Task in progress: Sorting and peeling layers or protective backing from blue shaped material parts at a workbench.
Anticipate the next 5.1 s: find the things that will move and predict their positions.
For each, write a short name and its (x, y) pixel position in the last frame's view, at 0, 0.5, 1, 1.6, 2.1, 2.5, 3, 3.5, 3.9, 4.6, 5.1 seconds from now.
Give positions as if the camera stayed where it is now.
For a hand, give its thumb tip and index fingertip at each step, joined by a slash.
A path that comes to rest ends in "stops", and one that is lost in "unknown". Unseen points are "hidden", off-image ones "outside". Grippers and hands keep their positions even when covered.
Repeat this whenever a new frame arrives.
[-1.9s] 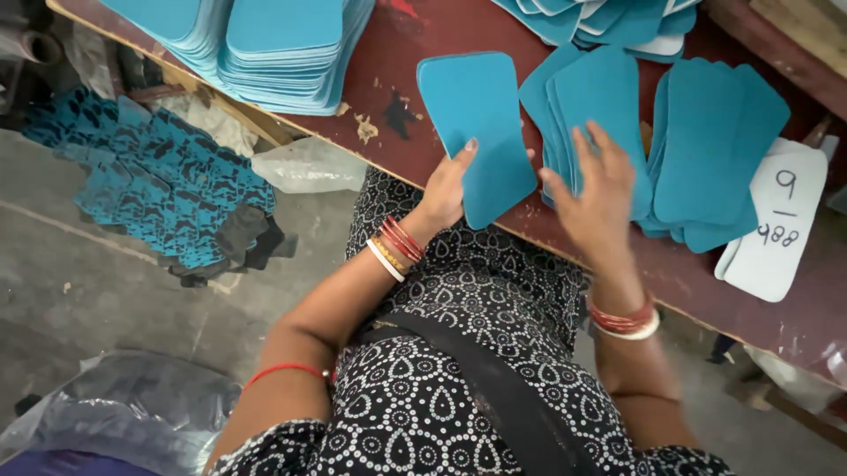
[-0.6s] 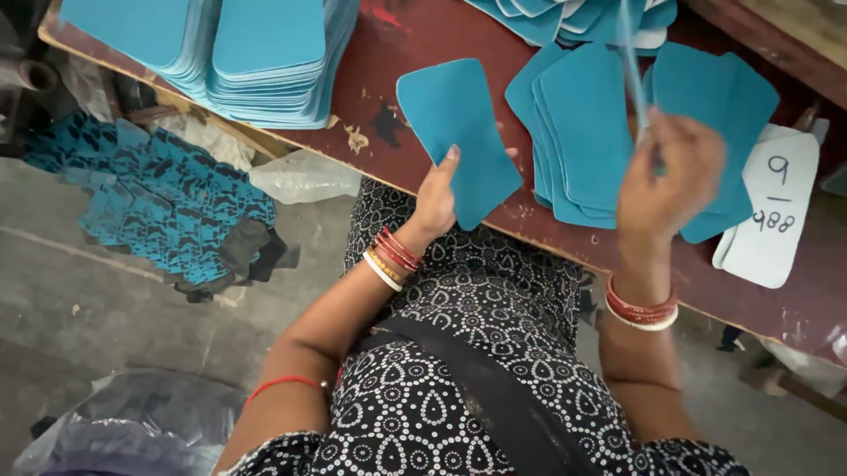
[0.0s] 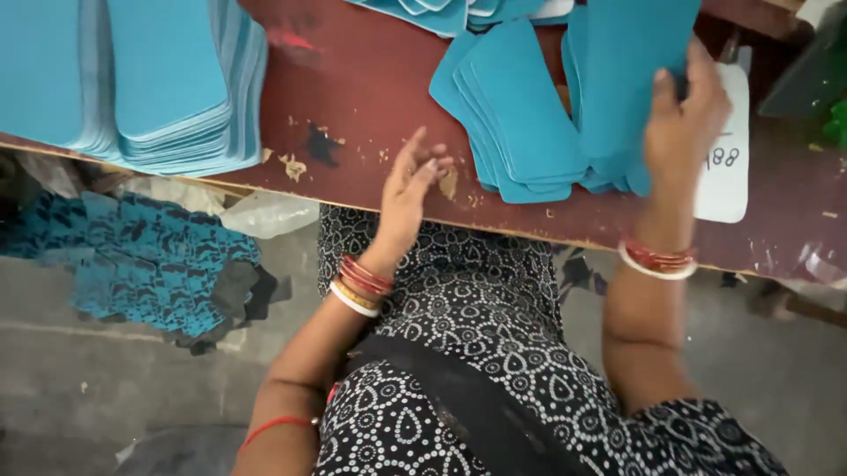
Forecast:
stack of blue cut pieces: (513, 112) (528, 100) (532, 44) (419, 142) (434, 100) (443, 115) (229, 74) (99, 79) (99, 79) (32, 62) (32, 62)
stack of blue cut pieces: (615, 126) (615, 126) (615, 126) (615, 126) (615, 126) (615, 126) (615, 126) (615, 126) (615, 126) (603, 86) (508, 138)
blue piece with white backing: (635, 73) (632, 70) (606, 77) (606, 77) hidden hidden hidden hidden hidden hidden hidden
left hand: (430, 164)/(424, 128) (517, 95)/(519, 101) (483, 65)/(483, 2) (413, 133)/(425, 108) (376, 127)/(344, 71) (374, 138)/(371, 107) (194, 94)/(178, 69) (6, 62)/(24, 81) outside/(19, 83) outside (495, 180)/(479, 143)
right hand: (655, 73)/(687, 39) (612, 90)/(627, 66) (602, 94)/(614, 75) (467, 156)/(462, 102) (489, 127)/(500, 69) (498, 143)/(497, 110) (478, 142)/(479, 106) (477, 152)/(472, 132) (474, 153)/(468, 139) (543, 109)/(547, 90) (531, 101)/(577, 65)

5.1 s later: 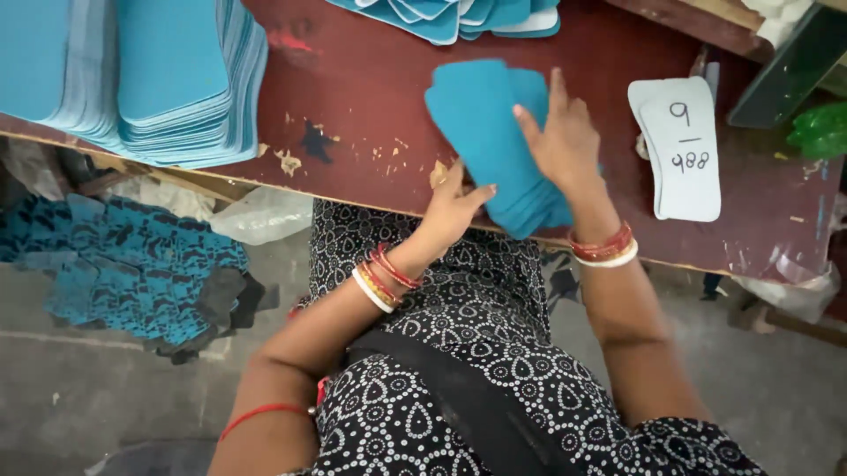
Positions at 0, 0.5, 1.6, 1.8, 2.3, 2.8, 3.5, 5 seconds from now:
stack of blue cut pieces: (503, 143) (502, 137) (474, 159) (479, 140) (426, 178) (155, 59) (81, 27) (96, 71)
left hand: (490, 185)/(475, 147) (491, 187)/(477, 144) (432, 173)/(386, 111) (426, 153)/(414, 87) (421, 174)/(416, 124) (319, 204)/(315, 189) (345, 146)/(340, 132) (325, 128)/(347, 114)
right hand: (525, 107)/(571, 72) (527, 123)/(537, 122) (525, 167)/(565, 88) (541, 150)/(553, 98) (471, 170)/(459, 122) outside (195, 37)/outside (420, 119)/(394, 113)

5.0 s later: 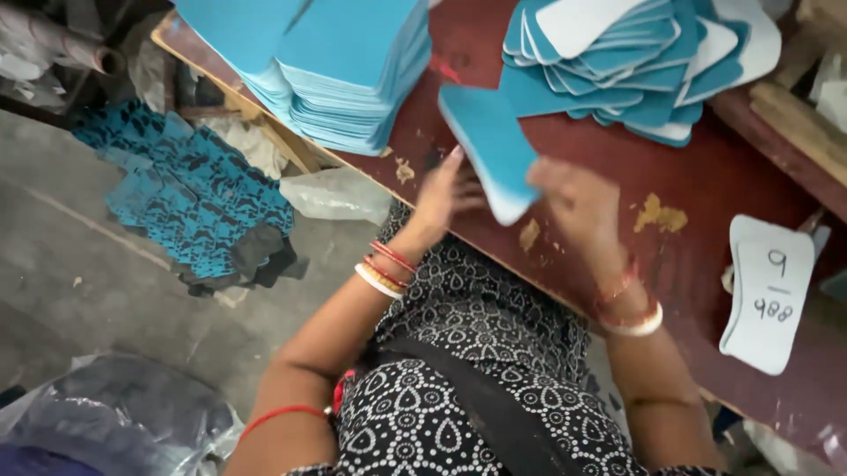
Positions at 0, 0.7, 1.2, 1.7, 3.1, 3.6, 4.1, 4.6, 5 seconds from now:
blue piece with white backing: (490, 148) (716, 238) (683, 242) stops
blue piece with white backing: hidden (532, 212) (558, 217) (583, 220) stops
bunch of blue and white pieces: hidden hidden hidden hidden (500, 180) (509, 188) (518, 196) (509, 189) (506, 179)
left hand: (456, 155)/(475, 149) (502, 176)/(561, 189) (542, 223)/(546, 193) (492, 175)/(483, 145) (480, 189)/(506, 185) (511, 242)/(514, 199) (516, 246)/(508, 182) (502, 219)/(501, 177) (487, 204)/(501, 173)
right hand: (551, 183)/(531, 169) (788, 296)/(789, 289) (563, 262)/(590, 217) (598, 208)/(627, 172) (556, 251)/(517, 229) (492, 224)/(522, 179) (508, 218)/(527, 184) (514, 218)/(519, 206) (511, 214)/(517, 179)

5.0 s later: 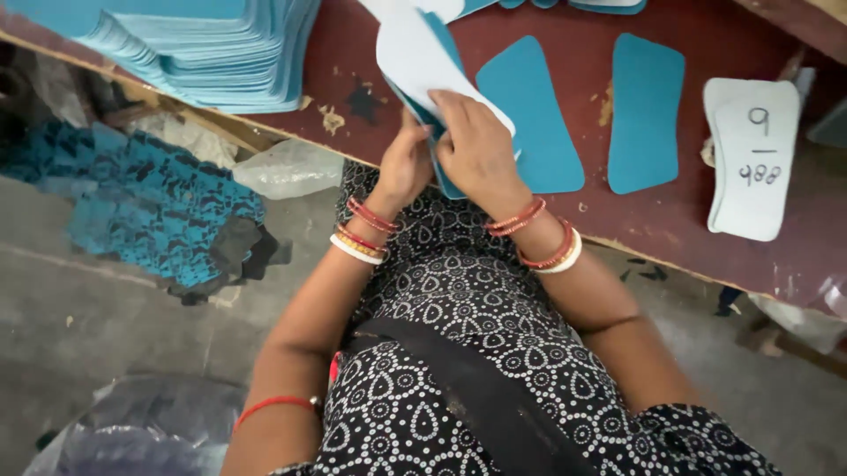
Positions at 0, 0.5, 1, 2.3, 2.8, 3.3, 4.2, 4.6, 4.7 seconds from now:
bunch of blue and white pieces: (437, 93) (452, 103) (431, 102) (437, 109) (426, 113) (439, 111) (433, 105) (408, 96) (399, 102)
blue piece with white backing: hidden (455, 91) (433, 76) (531, 112) (531, 112) hidden hidden hidden hidden
blue piece with white backing: hidden hidden hidden (435, 102) (427, 95) (537, 95) hidden hidden hidden
blue piece with white backing: hidden hidden hidden hidden hidden (451, 102) (659, 99) (630, 105) (630, 105)
blue piece with white backing: hidden hidden hidden hidden hidden hidden (433, 101) (409, 93) (407, 100)
left hand: (425, 127)/(433, 88) (431, 119)/(430, 89) (428, 123)/(432, 97) (423, 120)/(439, 104) (403, 117)/(427, 104) (417, 130)/(425, 103) (403, 119)/(422, 98) (373, 113)/(416, 93) (381, 118)/(414, 104)
right hand: (451, 130)/(446, 88) (643, 119)/(662, 85) (457, 128)/(461, 110) (551, 132)/(556, 116) (466, 131)/(470, 125) (549, 124)/(553, 116) (635, 126)/(642, 119) (407, 150)/(424, 122) (427, 137)/(436, 124)

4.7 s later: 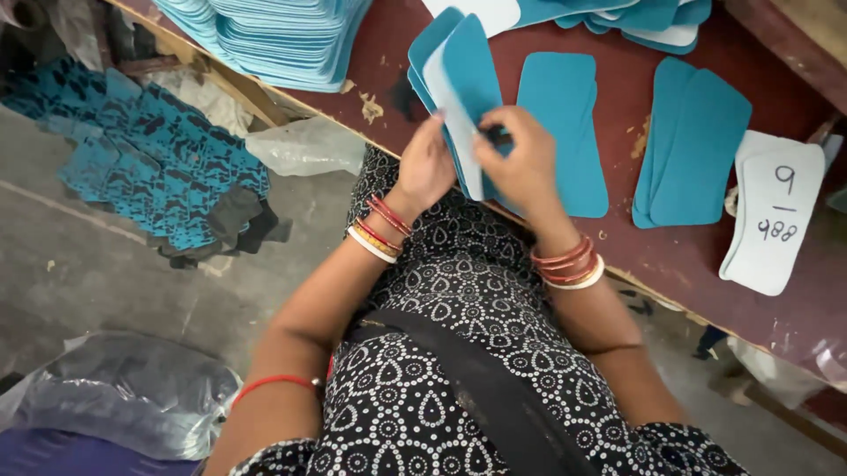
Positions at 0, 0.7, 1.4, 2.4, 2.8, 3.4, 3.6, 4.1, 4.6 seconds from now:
bunch of blue and white pieces: (450, 99) (460, 106) (465, 98) (474, 110) (483, 116) (517, 116) (543, 113) stops
blue piece with white backing: (466, 99) (519, 113) (572, 129) hidden hidden hidden hidden hidden hidden
blue piece with white backing: hidden hidden hidden (502, 101) (537, 95) (700, 128) stops
left hand: (432, 112)/(467, 104) (466, 128)/(481, 114) (433, 112)/(471, 100) (473, 129)/(478, 110) (478, 130)/(487, 116) (482, 121)/(486, 90) (433, 122)/(432, 78) (441, 127)/(440, 114) (444, 123)/(437, 103)
right hand: (478, 139)/(489, 128) (555, 138)/(576, 138) (468, 131)/(483, 113) (574, 136)/(604, 110) (567, 134)/(588, 129) (548, 148)/(561, 113) (597, 97)/(618, 60) outside outside

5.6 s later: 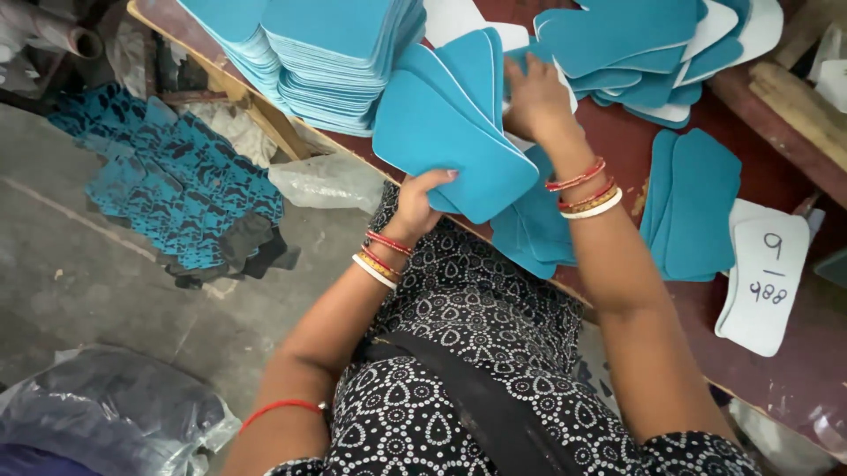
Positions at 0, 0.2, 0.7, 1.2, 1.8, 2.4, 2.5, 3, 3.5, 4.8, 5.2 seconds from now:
fanned bunch of blue pieces: (453, 130) (453, 129) (436, 105) (442, 128) (429, 122) (447, 120) (452, 120) (451, 119) (462, 129) (461, 137) (456, 132)
blue piece with white backing: hidden hidden (470, 123) (478, 137) (567, 195) (708, 193) (701, 195) (697, 194) (697, 194) hidden hidden
blue piece with white backing: hidden hidden (443, 111) (463, 149) (448, 139) (459, 137) (463, 139) (474, 144) (487, 151) (674, 187) (679, 212)
left hand: (449, 174)/(457, 160) (451, 173)/(460, 161) (452, 160)/(460, 143) (455, 154)/(464, 139) (433, 141)/(447, 129) (448, 161)/(455, 138) (452, 163)/(457, 137) (464, 172)/(460, 143) (471, 174)/(473, 154) (456, 169)/(463, 154) (448, 173)/(456, 159)
right hand: (499, 109)/(507, 59) (516, 79)/(516, 41) (459, 195)/(463, 153) (496, 108)/(506, 91) (585, 210)/(578, 187) (712, 215)/(722, 193) (700, 220)/(715, 199) (507, 172)/(532, 137) (516, 165)/(535, 123) (684, 229)/(654, 222) (690, 236)/(659, 220)

